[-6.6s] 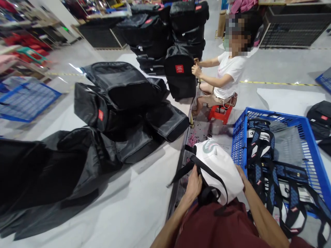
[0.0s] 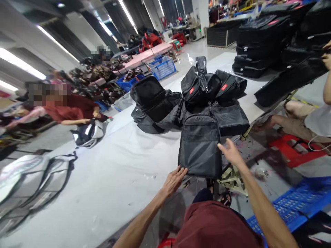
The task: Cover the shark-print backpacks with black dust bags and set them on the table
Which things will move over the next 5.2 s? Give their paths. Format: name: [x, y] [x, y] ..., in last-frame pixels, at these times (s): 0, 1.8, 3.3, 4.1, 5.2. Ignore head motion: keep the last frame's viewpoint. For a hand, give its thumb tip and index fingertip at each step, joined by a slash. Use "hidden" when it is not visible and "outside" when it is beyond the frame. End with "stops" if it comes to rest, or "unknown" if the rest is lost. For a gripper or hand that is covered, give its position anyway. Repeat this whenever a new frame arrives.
blue patterned backpack with black lining: [200, 145] [184, 140] [189, 155] [234, 194] [253, 171]
left hand: [178, 177]/[187, 169] [193, 161]/[185, 154] [185, 173]/[188, 160] [219, 204]/[225, 206] [264, 152]/[255, 152]
right hand: [219, 144]/[225, 138] [185, 135]/[191, 129] [179, 157]/[177, 142] [263, 214]/[261, 202] [276, 148]/[277, 162]

